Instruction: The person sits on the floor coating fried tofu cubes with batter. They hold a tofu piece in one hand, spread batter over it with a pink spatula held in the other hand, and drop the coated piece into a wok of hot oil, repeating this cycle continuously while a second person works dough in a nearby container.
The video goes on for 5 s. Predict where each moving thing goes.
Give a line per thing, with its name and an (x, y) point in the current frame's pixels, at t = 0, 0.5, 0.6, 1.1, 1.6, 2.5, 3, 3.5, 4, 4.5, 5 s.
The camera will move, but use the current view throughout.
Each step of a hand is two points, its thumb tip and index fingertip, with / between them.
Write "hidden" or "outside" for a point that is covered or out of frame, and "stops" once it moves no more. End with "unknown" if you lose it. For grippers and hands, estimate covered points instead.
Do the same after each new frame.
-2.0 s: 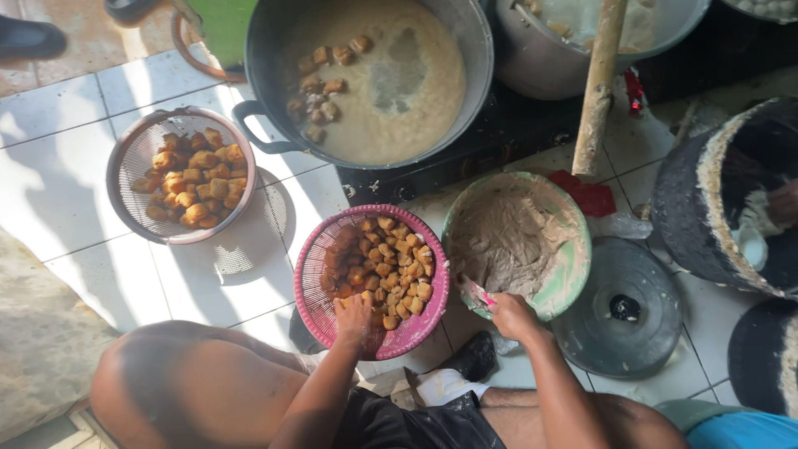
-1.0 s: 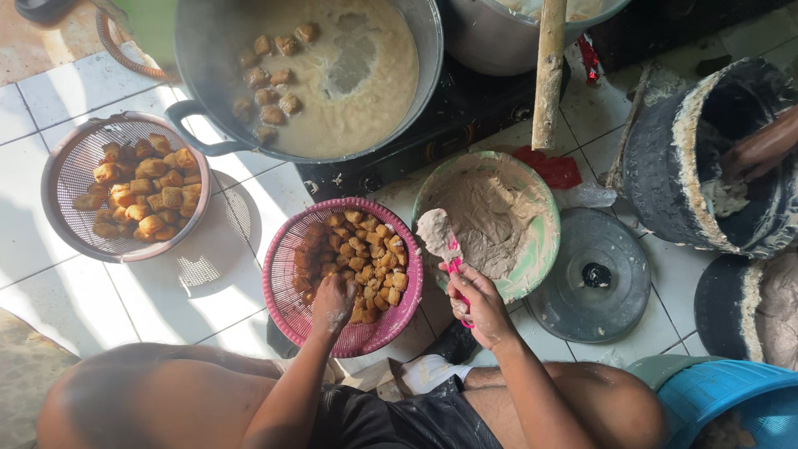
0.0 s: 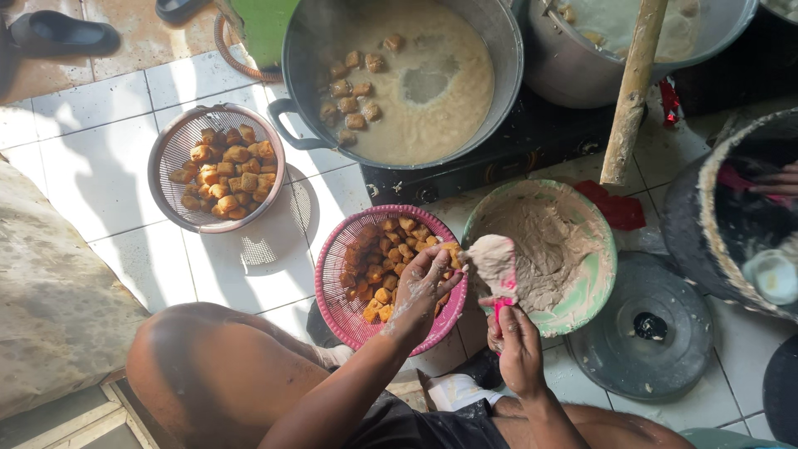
pink spatula: (504, 293) (540, 287) (541, 285) (550, 289) (528, 288) (538, 292) (522, 286) (501, 281) (493, 297) (543, 304) (546, 302)
fried tofu cube: (451, 254) (500, 296) (500, 296) (513, 307) (502, 247) (491, 247) (395, 172) hidden hidden hidden hidden
left hand: (442, 258)/(452, 256) (496, 301)/(500, 288) (500, 305)/(503, 292) (501, 307)/(507, 301) (497, 268)/(495, 244) (488, 260)/(488, 242) (398, 173)/(390, 163) (390, 262)/(371, 223) (378, 311)/(379, 304) (424, 294)/(418, 284) (504, 316)/(497, 305)
right hand: (505, 309)/(482, 304) (511, 307)/(510, 301) (509, 305)/(511, 299) (524, 310)/(521, 309) (536, 307)/(515, 299) (543, 311)/(547, 300) (533, 302)/(533, 298) (508, 292)/(506, 283) (499, 307)/(496, 313) (532, 308)/(536, 320) (522, 312)/(519, 311)

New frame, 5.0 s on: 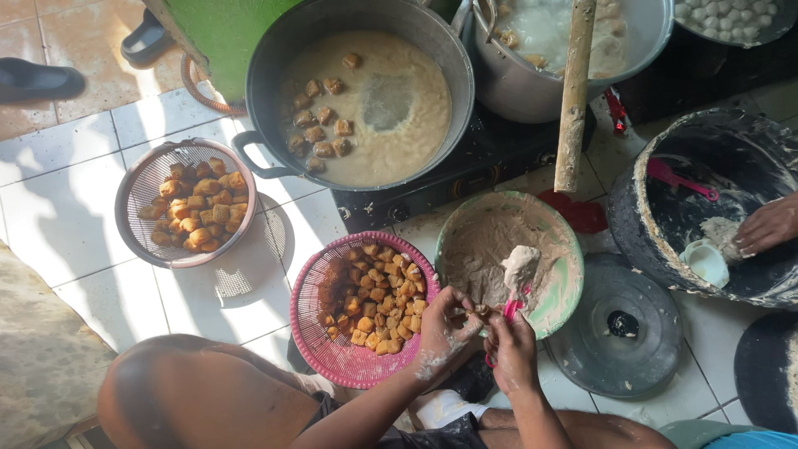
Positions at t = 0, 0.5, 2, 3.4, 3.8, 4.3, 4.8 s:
pink spatula: (514, 301) (508, 294) (511, 283) (469, 295) (462, 298) (485, 280) (479, 292)
left hand: (475, 316)/(467, 307) (469, 315)/(468, 314) (332, 159)/(289, 113) (341, 317)/(338, 282) (332, 307)/(332, 285) (341, 307)/(328, 292) (339, 309)/(336, 295)
right hand: (492, 312)/(490, 312) (483, 313)/(485, 309) (501, 302)/(494, 293) (474, 299)/(473, 293) (465, 305)/(462, 305) (487, 297)/(483, 292) (475, 304)/(479, 321)

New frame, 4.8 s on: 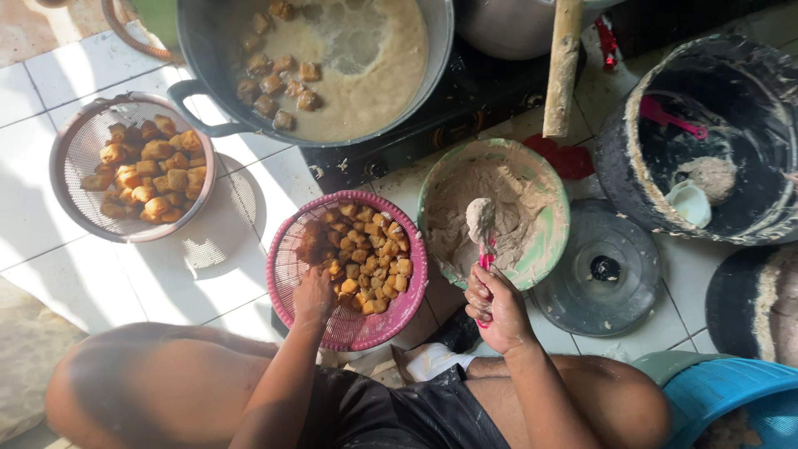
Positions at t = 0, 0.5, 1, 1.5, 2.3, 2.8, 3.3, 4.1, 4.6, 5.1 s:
pink spatula: (484, 254) (455, 256) (464, 247) (459, 254) (482, 248) (476, 251) (532, 235) (454, 244) (476, 243) (484, 250)
fried tofu cube: hidden (428, 278) (422, 283) (401, 227) (380, 220) (437, 203) hidden hidden hidden hidden
left hand: (334, 278)/(330, 265) (429, 275)/(432, 264) (412, 271)/(421, 263) (413, 225)/(414, 222) (400, 235)/(387, 200) (451, 225)/(442, 195) (308, 92)/(269, 36) (326, 281)/(328, 261) (336, 248)/(330, 241) (433, 260)/(439, 265)
right hand: (480, 267)/(484, 284) (422, 298)/(436, 281) (437, 277)/(446, 271) (468, 266)/(444, 274) (485, 262)/(487, 252) (491, 272)/(485, 262) (534, 250)/(515, 250) (461, 258)/(452, 250) (467, 255)/(466, 263) (448, 274)/(457, 261)

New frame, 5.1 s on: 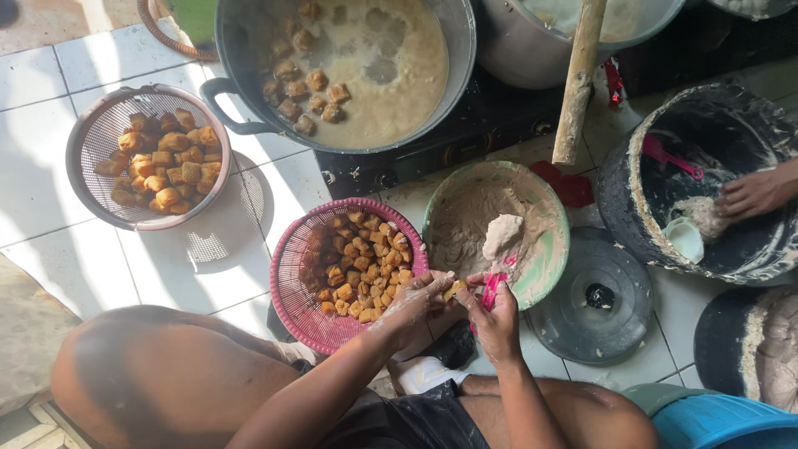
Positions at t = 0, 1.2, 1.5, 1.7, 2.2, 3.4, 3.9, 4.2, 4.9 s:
pink spatula: (497, 272) (486, 273) (467, 261) (477, 266) (480, 262) (467, 253) (481, 251) (460, 256) (472, 256)
fried tofu cube: (454, 291) (435, 253) (448, 233) (448, 245) (384, 201) hidden hidden hidden hidden
left hand: (447, 277)/(452, 283) (431, 252)/(435, 249) (438, 251)/(439, 236) (431, 255)/(440, 231) (394, 212)/(386, 194) (360, 250)/(341, 243) (346, 254)/(339, 253) (419, 261)/(422, 254) (430, 270)/(438, 270)
right hand: (461, 292)/(471, 280) (474, 287)/(458, 295) (468, 286)/(460, 272) (478, 279)/(480, 262) (481, 279)/(486, 269) (467, 267)/(459, 263) (477, 264)/(472, 261) (438, 269)/(445, 268) (447, 287)/(454, 271)

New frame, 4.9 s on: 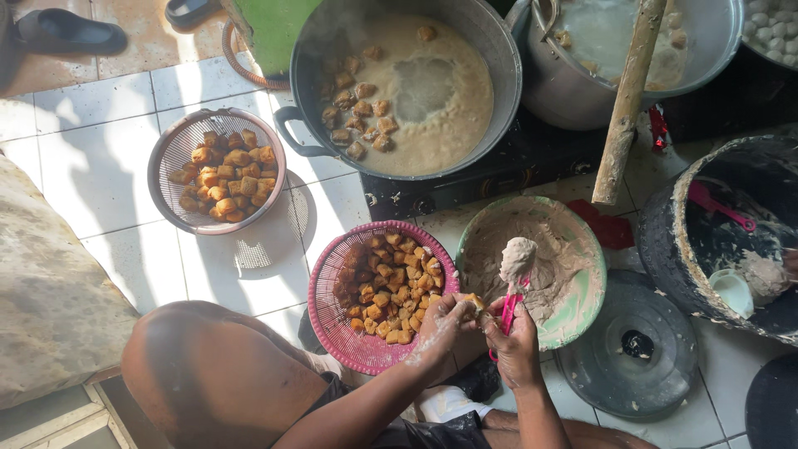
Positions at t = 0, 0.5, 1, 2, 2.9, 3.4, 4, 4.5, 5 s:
pink spatula: (514, 294) (522, 302) (505, 299) (540, 291) (515, 289) (517, 286) (518, 294) stops
fried tofu cube: (470, 304) (477, 313) (474, 271) hidden hidden hidden hidden hidden hidden
left hand: (469, 304)/(477, 305) (486, 319)/(486, 314) (478, 275)/(472, 258) (374, 144)/(338, 97) (381, 269)/(374, 249) (392, 267)/(384, 262) (478, 304)/(481, 286) (478, 305)/(479, 300) (474, 308)/(478, 312)
right hand: (487, 323)/(494, 307) (492, 325)/(501, 308) (508, 321)/(495, 306) (532, 306)/(521, 301) (510, 303)/(505, 297) (514, 298)/(510, 292) (492, 305)/(493, 304) (486, 313)/(492, 313) (494, 311)/(493, 314)

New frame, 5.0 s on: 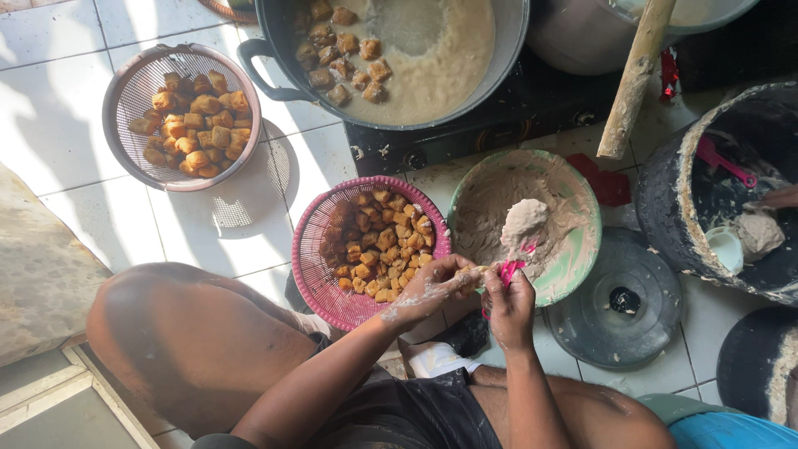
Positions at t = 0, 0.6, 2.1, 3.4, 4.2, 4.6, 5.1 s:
pink spatula: (514, 262) (496, 261) (529, 243) (502, 250) (493, 258) stops
fried tofu cube: (478, 274) (442, 223) hidden hidden hidden hidden hidden
left hand: (470, 270)/(474, 275) (444, 222)/(442, 224) (374, 95)/(342, 47) (388, 233)/(377, 225) (458, 264)/(465, 253) (460, 263)/(470, 265) (463, 270)/(456, 260)
right hand: (490, 274)/(489, 276) (495, 272)/(469, 270) (526, 269)/(523, 260) (493, 260)/(493, 263) (473, 272)/(473, 265) (487, 274)/(482, 273) (476, 267)/(473, 269)

